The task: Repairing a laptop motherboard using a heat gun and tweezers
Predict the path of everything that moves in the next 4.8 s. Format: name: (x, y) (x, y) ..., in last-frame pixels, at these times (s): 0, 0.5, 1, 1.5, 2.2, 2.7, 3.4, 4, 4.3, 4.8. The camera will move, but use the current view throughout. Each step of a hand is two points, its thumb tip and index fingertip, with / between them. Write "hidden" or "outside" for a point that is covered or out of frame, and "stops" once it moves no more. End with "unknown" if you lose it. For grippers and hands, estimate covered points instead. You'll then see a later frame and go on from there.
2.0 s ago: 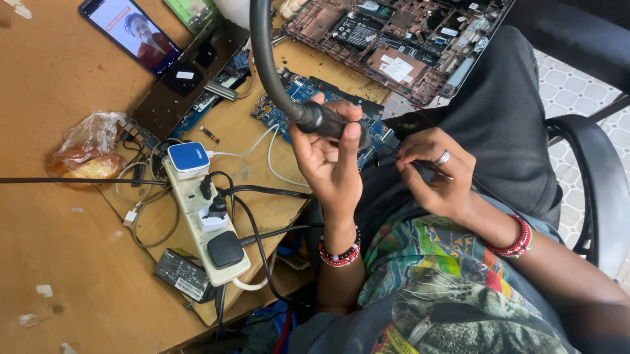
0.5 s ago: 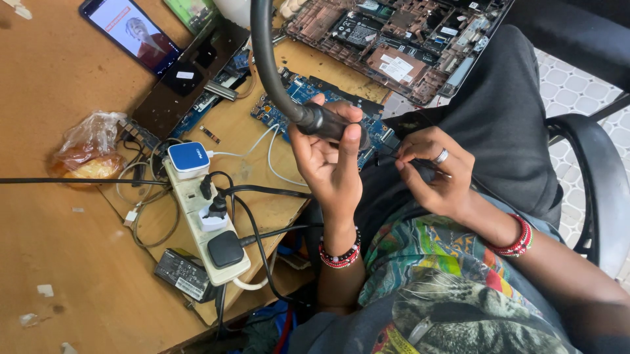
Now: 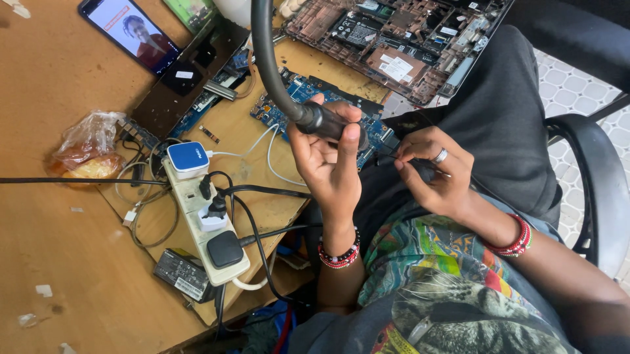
right hand: (395, 157)/(400, 159) (395, 157)/(400, 159) (394, 161)/(397, 163) (393, 162)/(393, 168) (394, 161)/(395, 164) (392, 162)/(390, 165) (394, 161)/(392, 165) (390, 159)/(387, 162) (391, 160)/(388, 164) (402, 154)/(400, 155)

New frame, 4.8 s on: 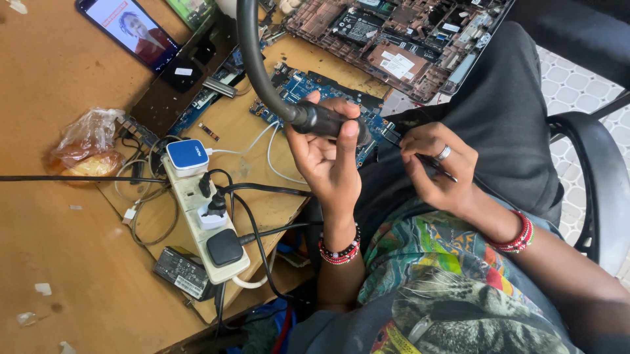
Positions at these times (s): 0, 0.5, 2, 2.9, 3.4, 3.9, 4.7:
thin metal tweezers: (419, 156) (424, 149) (419, 149) (423, 142) (423, 138) stops
right hand: (403, 152)/(401, 153) (409, 142)/(409, 143) (400, 147)/(413, 143) (404, 141)/(415, 139) (406, 138)/(418, 134) stops

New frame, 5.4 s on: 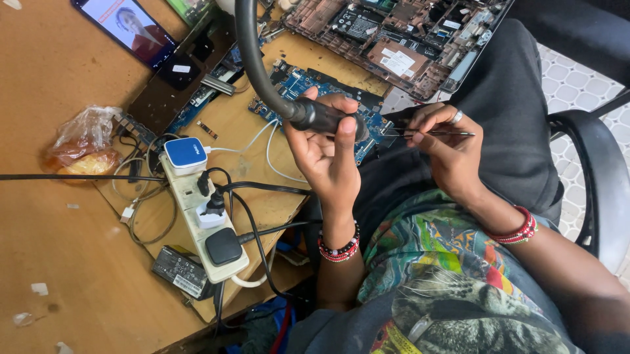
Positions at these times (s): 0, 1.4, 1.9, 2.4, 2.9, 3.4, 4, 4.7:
thin metal tweezers: (427, 133) (425, 130) (424, 131) (423, 132) (422, 136) (419, 143) (414, 150) (412, 152)
right hand: (411, 133)/(424, 131) (410, 129)/(418, 126) (409, 130)/(416, 128) (408, 130)/(415, 128) (403, 133)/(414, 130) (396, 140)/(409, 137) (391, 147)/(402, 146) (389, 148)/(398, 148)

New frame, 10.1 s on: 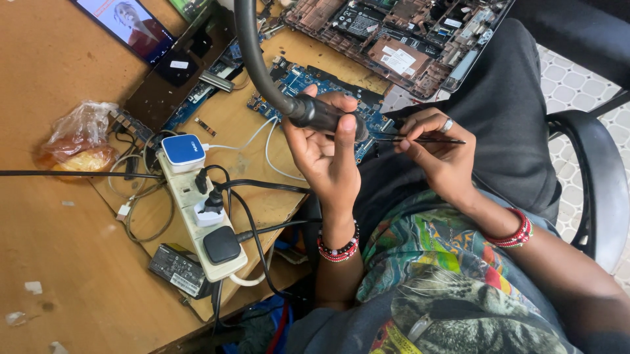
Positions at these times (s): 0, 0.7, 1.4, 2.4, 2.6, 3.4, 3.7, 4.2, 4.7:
thin metal tweezers: (419, 140) (418, 144) (418, 147) (414, 153) (415, 151) stops
right hand: (401, 140)/(410, 137) (398, 142)/(408, 140) (397, 143)/(406, 143) (393, 150)/(400, 153) (394, 149)/(401, 151) (397, 142)/(405, 143) stops

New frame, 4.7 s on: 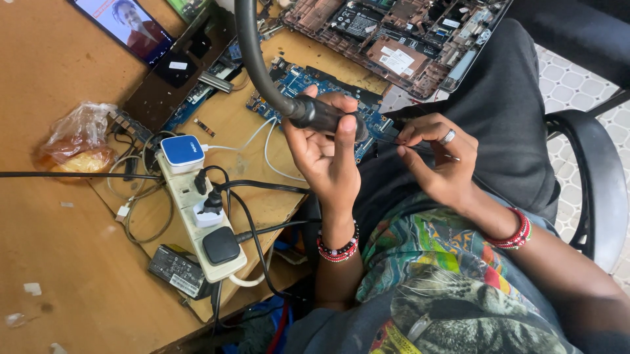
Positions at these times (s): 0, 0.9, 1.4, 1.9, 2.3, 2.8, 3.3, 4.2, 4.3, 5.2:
black heat gun with hose: (326, 116) (325, 116) (324, 116) (323, 116) (330, 115) (337, 112) (343, 114) (347, 101) (339, 105) (321, 119)
thin metal tweezers: (417, 148) (417, 147) (417, 145) (426, 142) (430, 111) (409, 81) (415, 91) (430, 80) (425, 79) (403, 91)
left hand: (351, 117)/(310, 90) (348, 117)/(310, 91) (349, 117)/(309, 91) (348, 118)/(307, 91) (356, 116)/(317, 89) (358, 117)/(323, 86) (364, 119)/(329, 88) (366, 105)/(337, 79) (360, 109)/(329, 82) (342, 123)/(308, 95)
right hand: (395, 143)/(407, 144) (395, 143)/(406, 146) (397, 143)/(409, 143) (403, 138)/(416, 138) (427, 120)/(435, 116) (401, 92)/(407, 72) (407, 105)/(411, 90) (420, 92)/(422, 69) (412, 96)/(414, 71) (388, 111)/(389, 85)

